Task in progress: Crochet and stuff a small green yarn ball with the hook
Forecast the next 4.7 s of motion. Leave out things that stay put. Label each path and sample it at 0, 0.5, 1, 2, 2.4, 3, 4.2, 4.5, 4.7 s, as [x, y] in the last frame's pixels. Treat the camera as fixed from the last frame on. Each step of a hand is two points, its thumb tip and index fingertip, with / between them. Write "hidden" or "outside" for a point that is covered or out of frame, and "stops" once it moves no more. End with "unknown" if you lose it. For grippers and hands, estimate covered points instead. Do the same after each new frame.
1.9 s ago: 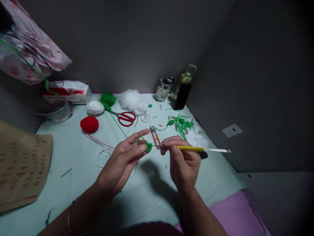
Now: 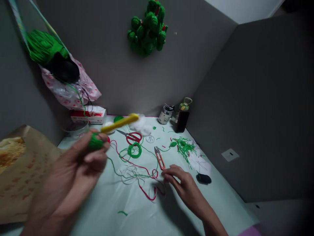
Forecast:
yellow-handled crochet hook: hidden [178, 166] [178, 163] [182, 157] [168, 196] [179, 184] [180, 190] [185, 166] [178, 185]
right hand: [167, 176]/[162, 175] [165, 166]/[159, 163] [165, 162]/[161, 159] [174, 158]/[167, 161] [161, 174]/[154, 168] [165, 170]/[160, 163] [167, 172]/[161, 165] [169, 163]/[163, 162] [165, 170]/[159, 163]

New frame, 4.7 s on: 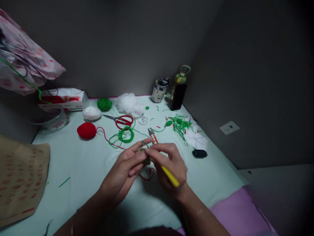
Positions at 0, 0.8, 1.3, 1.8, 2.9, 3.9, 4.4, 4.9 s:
yellow-handled crochet hook: [170, 176] [182, 149] [180, 150] [184, 148] [182, 156] [177, 139] [175, 173] [163, 179]
right hand: [155, 157]/[146, 152] [163, 150]/[154, 151] [162, 148]/[155, 149] [165, 147]/[157, 147] [160, 153]/[152, 154] [165, 142]/[158, 146] [158, 158]/[150, 155] [153, 156]/[146, 150]

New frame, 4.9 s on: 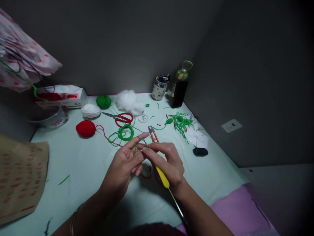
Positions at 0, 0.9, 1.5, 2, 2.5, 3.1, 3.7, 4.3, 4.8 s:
yellow-handled crochet hook: [163, 178] [183, 148] [178, 149] [178, 145] [180, 140] [177, 147] [176, 149] [167, 174] [177, 149]
right hand: [153, 154]/[145, 149] [163, 147]/[154, 149] [159, 146]/[152, 146] [161, 145]/[154, 146] [166, 142]/[158, 145] [161, 146]/[153, 147] [159, 144]/[153, 145] [153, 156]/[144, 153] [155, 149]/[148, 148]

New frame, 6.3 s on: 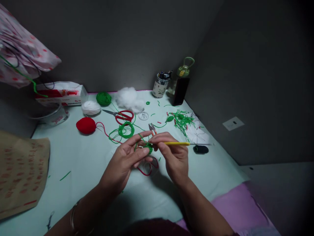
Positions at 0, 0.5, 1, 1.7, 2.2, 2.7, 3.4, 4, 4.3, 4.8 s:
yellow-handled crochet hook: [178, 144] [183, 140] [176, 134] [182, 167] [181, 142] [186, 143] [183, 142] [182, 141] [179, 148] [178, 144]
small green crochet piece: [149, 149] [147, 148] [150, 149] [145, 147] [149, 148] [143, 144] [147, 148] stops
right hand: [161, 142]/[154, 143] [164, 141]/[157, 142] [168, 134]/[161, 140] [157, 154]/[149, 152] [164, 141]/[156, 143] [164, 142]/[157, 141] [165, 142]/[157, 144] [164, 142]/[156, 143] [160, 145]/[154, 145] [160, 142]/[153, 142]

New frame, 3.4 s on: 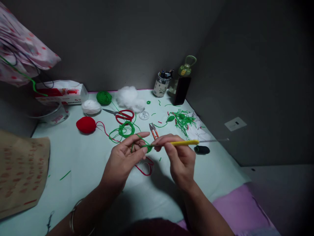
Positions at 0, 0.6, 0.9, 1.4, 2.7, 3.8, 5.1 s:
yellow-handled crochet hook: [184, 143] [184, 142] [180, 149] [179, 145] [171, 134] [170, 139] [168, 139]
small green crochet piece: [148, 149] [149, 149] [146, 148] [148, 149] [154, 149] [150, 147] [155, 155]
left hand: [149, 146]/[149, 134] [149, 145]/[149, 131] [151, 147]/[148, 129] [150, 145]/[150, 132] [157, 155]/[151, 129] [152, 146]/[141, 125] [151, 158]/[148, 138]
right hand: [166, 143]/[158, 145] [165, 143]/[156, 144] [161, 146]/[154, 146] [160, 143]/[153, 143] [165, 134]/[159, 136] [157, 139]/[154, 138] [165, 143]/[163, 149]

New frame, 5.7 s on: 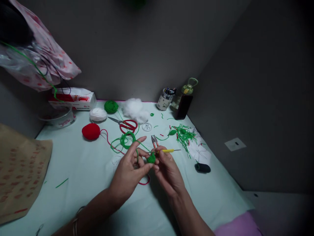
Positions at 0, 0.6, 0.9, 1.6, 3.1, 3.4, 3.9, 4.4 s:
yellow-handled crochet hook: [167, 151] [167, 152] [170, 156] [184, 165] [190, 170] [190, 175] [196, 170] [182, 177]
small green crochet piece: [152, 159] [159, 166] [159, 170] [156, 164] [148, 161] [148, 161] [150, 161] [150, 163]
left hand: [155, 163]/[146, 138] [114, 130]/[111, 133] [138, 143]/[136, 171] [158, 164]/[156, 143] [151, 162]/[154, 147] [150, 163]/[154, 148] [154, 159]/[155, 144] [154, 158]/[156, 148]
right hand: [159, 151]/[157, 150] [161, 156]/[160, 157] [161, 159]/[160, 160] [163, 160]/[161, 159] [168, 166]/[163, 164] [165, 168]/[160, 166] [174, 163]/[168, 162] [164, 165]/[158, 162]

